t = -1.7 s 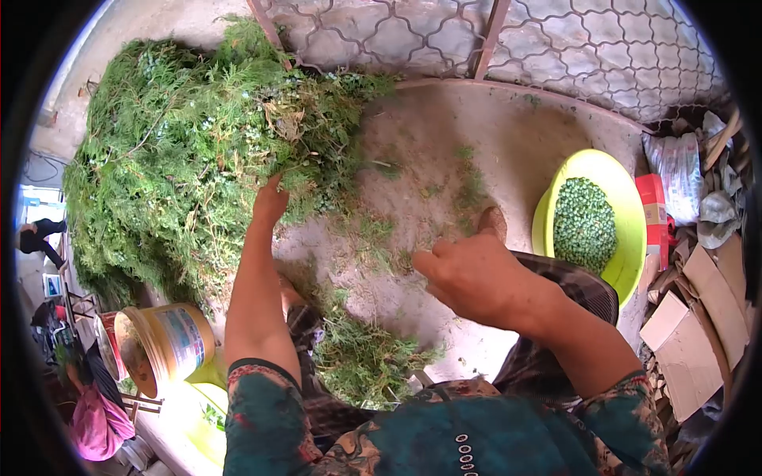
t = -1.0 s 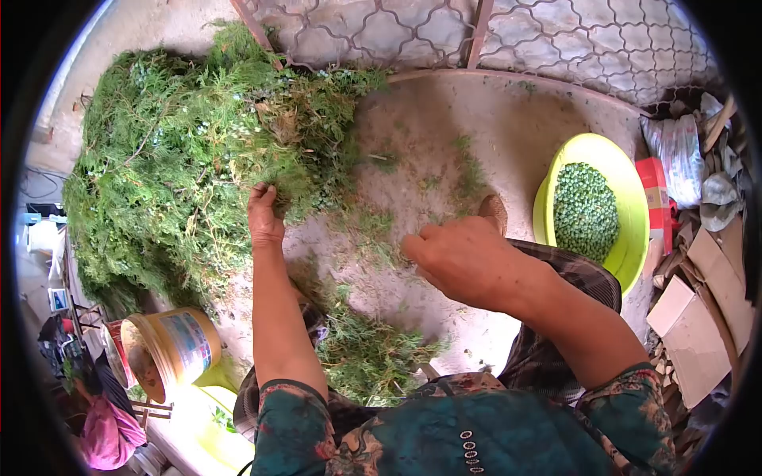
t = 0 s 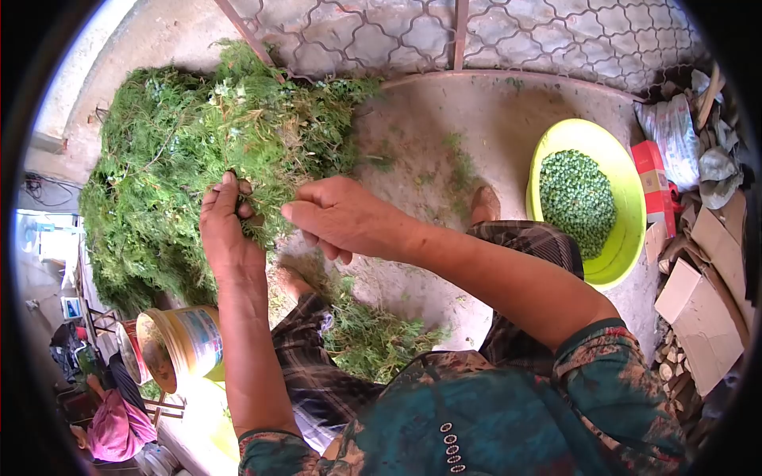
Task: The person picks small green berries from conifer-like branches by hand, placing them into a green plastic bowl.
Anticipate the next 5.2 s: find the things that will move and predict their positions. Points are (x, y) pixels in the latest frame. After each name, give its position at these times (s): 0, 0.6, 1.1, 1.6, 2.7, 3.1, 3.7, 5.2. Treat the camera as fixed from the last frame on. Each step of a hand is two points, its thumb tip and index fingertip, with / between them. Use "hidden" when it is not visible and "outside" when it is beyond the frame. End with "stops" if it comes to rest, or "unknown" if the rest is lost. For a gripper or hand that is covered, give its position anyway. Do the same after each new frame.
green conifer sprig: (250, 149) (266, 136) (309, 141) (332, 152) (342, 195) (345, 215) (337, 201) (293, 181)
left hand: (226, 172)/(228, 181) (243, 168)/(239, 175) (288, 176)/(288, 167) (308, 193)/(307, 176) (321, 186)/(327, 197) (322, 185)/(325, 185) (314, 182)/(318, 183) (235, 183)/(244, 170)
right hand: (288, 214)/(305, 231) (348, 127)/(347, 152) (341, 108)/(343, 103) (368, 73)/(361, 104) (451, 60)/(441, 73) (370, 125)/(362, 147) (387, 116)/(385, 138) (554, 151)/(562, 125)

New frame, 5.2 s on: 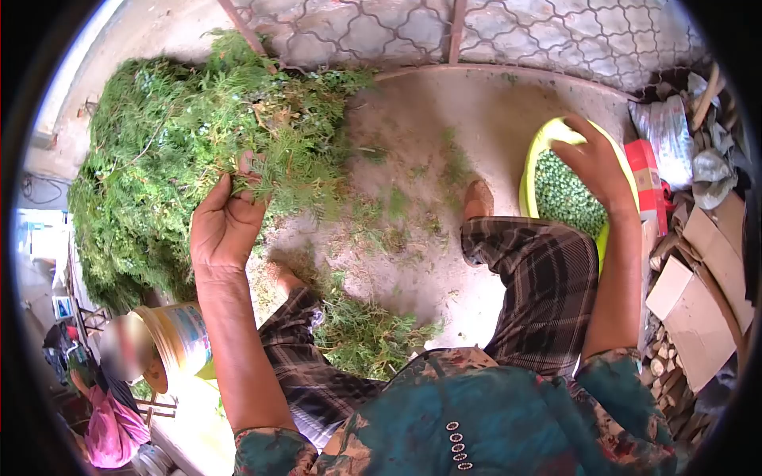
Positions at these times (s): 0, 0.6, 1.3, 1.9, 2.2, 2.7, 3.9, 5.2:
green conifer sprig: (286, 173) (373, 346) hidden hidden hidden hidden hidden hidden
conifer sprig with dry brown fronds: (274, 117) (274, 117) (274, 117) (274, 117) (274, 117) (274, 117) (235, 91) (280, 159)
left hand: (225, 175)/(234, 161) (362, 331)/(362, 333) (381, 232)/(384, 210) (412, 302)/(418, 305) (356, 226)/(346, 205) (295, 165)/(279, 153) (219, 108)/(227, 101) (228, 159)/(276, 170)
right hand: (555, 146)/(562, 121) (448, 183)/(450, 173) (434, 127)/(447, 121) (451, 159)/(452, 139) (452, 159)/(453, 139) (449, 170)/(439, 149) (371, 117)/(376, 112) (327, 149)/(322, 145)

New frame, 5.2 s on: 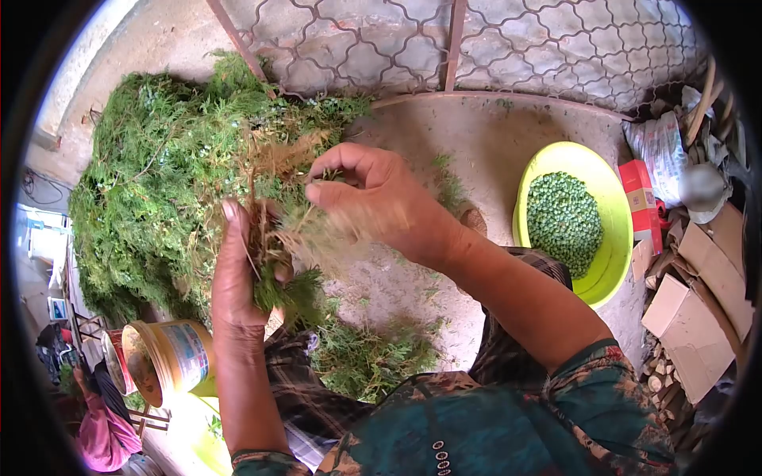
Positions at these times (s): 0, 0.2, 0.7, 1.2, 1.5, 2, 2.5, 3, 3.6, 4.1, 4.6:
conifer sprig with dry brown fronds: (272, 217) (283, 222) (287, 227) (277, 232) (248, 237) (243, 216) (375, 390) (373, 384) stops
small green conifer sprig: hidden hidden hidden hidden hidden hidden hidden (269, 181) (280, 173) (320, 180) (295, 191)
handful of green berries: hidden (328, 193) (355, 170) (383, 149) (400, 136) (383, 194) (404, 190) (385, 179) (398, 192) hidden hidden
left hand: (225, 199)/(271, 209) (296, 217)/(308, 224) (298, 248)/(291, 241) (303, 262)/(294, 241) (220, 223)/(237, 216) (211, 213)/(227, 199) (351, 405)/(359, 396) (260, 179)/(265, 184) (282, 192)/(285, 192) (318, 232)/(330, 235) (297, 222)/(301, 212)
right hand: (318, 195)/(314, 189) (312, 206)/(313, 191) (348, 156)/(346, 158) (301, 234)/(302, 245) (390, 116)/(381, 134) (365, 154)/(364, 179) (381, 153)/(386, 176) (370, 142)/(374, 170) (373, 161)/(367, 169) (337, 153)/(327, 172) (297, 257)/(314, 250)

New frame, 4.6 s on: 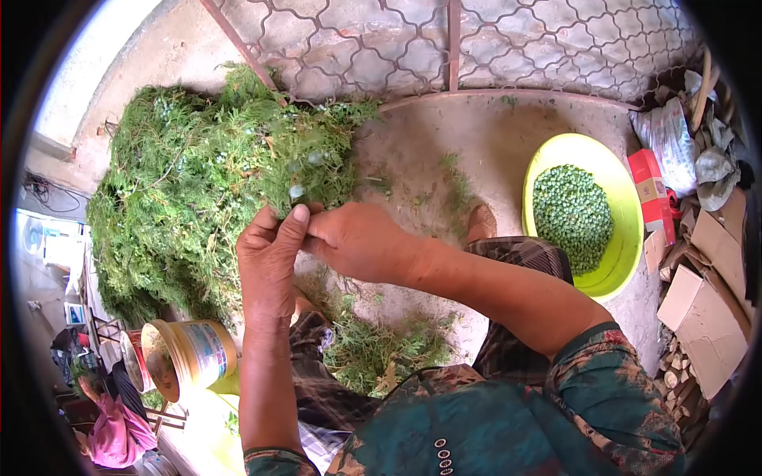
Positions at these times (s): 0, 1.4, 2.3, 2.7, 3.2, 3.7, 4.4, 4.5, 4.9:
small green conifer sprig: (300, 184) (296, 210) (387, 308) hidden hidden hidden hidden hidden hidden
left hand: (303, 211)/(306, 203) (265, 236)/(268, 241) (373, 320)/(369, 324) (372, 285)/(372, 285) (392, 196)/(388, 188) (377, 212)/(376, 217) (267, 194)/(257, 192) (268, 192)/(257, 191) (279, 203)/(280, 198)
right hand: (304, 244)/(320, 239) (308, 214)/(315, 225) (455, 81)/(445, 103) (587, 120)/(599, 119) (470, 254)/(455, 240) (465, 273)/(448, 253) (438, 291)/(420, 269) (438, 287)/(420, 265) (420, 281)/(407, 261)

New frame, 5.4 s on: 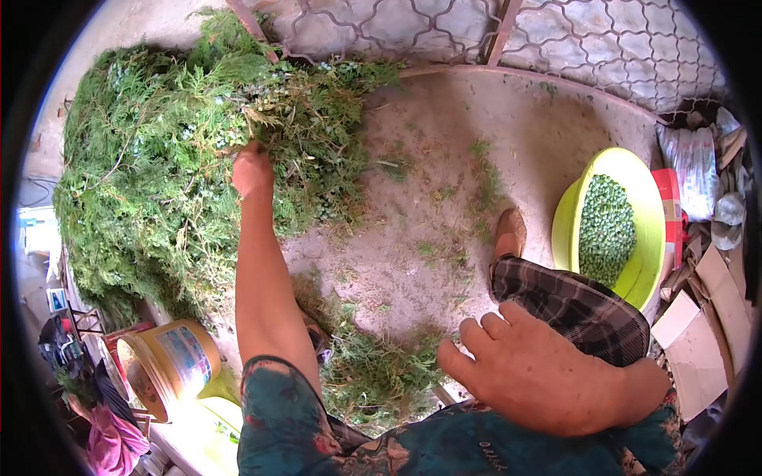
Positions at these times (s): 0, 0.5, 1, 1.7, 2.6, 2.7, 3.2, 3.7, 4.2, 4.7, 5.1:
yellow-tipped conifer branch: (244, 129) (234, 166) (304, 235) (311, 323) (319, 370) (315, 364) (305, 350) (316, 375) (292, 341) (305, 357) (311, 347)
left hand: (261, 152)/(261, 144) (224, 191)/(225, 187) (250, 292)/(243, 249) (269, 373)/(263, 344) (305, 424)/(290, 385) (300, 416)/(281, 375) (280, 395)/(273, 367) (297, 397)/(276, 356) (272, 412)/(260, 381) (287, 398)/(291, 373) (253, 406)/(274, 380)
right hand: (484, 377)/(471, 353) (490, 371)/(481, 358) (483, 351)/(487, 291) (455, 420)/(441, 389) (352, 430)/(349, 410) (337, 418)/(337, 388) (424, 402)/(401, 403) (383, 433)/(370, 401) (375, 460)/(348, 415) (356, 406)/(364, 380) (395, 420)/(371, 400)

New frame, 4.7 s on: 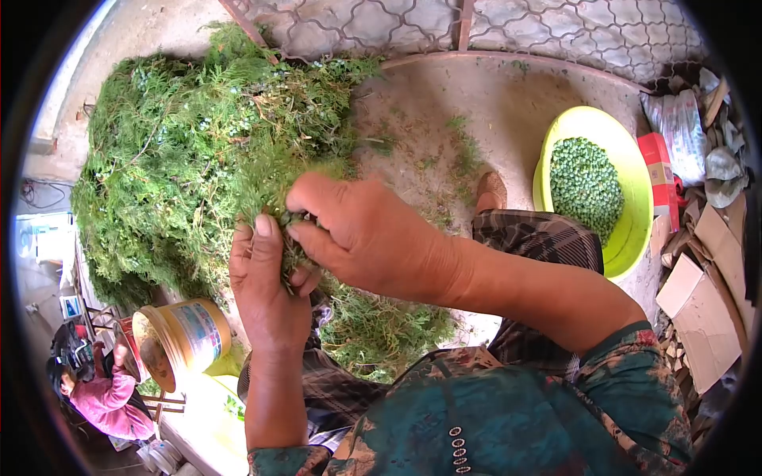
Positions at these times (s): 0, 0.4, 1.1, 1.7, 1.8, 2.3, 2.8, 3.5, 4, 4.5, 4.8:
yellow-tipped conifer branch: (276, 193) (281, 186) (278, 192) (295, 235) (292, 228) (272, 221) (282, 226) (266, 209) (271, 213) (286, 215) (221, 235)
handful of green berries: hidden hidden (358, 204) (368, 197) (370, 196) (377, 191) (372, 211) (430, 137) (386, 163) hidden hidden
left hand: (260, 221)/(267, 211) (237, 230)/(255, 215) (236, 232)/(244, 226) (247, 241)/(250, 227) (249, 239)/(251, 223) (220, 242)/(222, 231) (232, 238)/(230, 225) (216, 242)/(220, 224) (229, 236)/(232, 225) (231, 244)/(238, 236) (199, 246)/(215, 236)
right hand: (303, 226)/(311, 211) (317, 206)/(307, 201) (336, 172)/(321, 188) (308, 212)/(302, 239) (323, 195)/(321, 210) (366, 154)/(356, 181) (341, 160)/(336, 197) (418, 83)/(413, 120) (360, 179)/(365, 158) (413, 116)/(414, 106) (640, 109)/(652, 103)

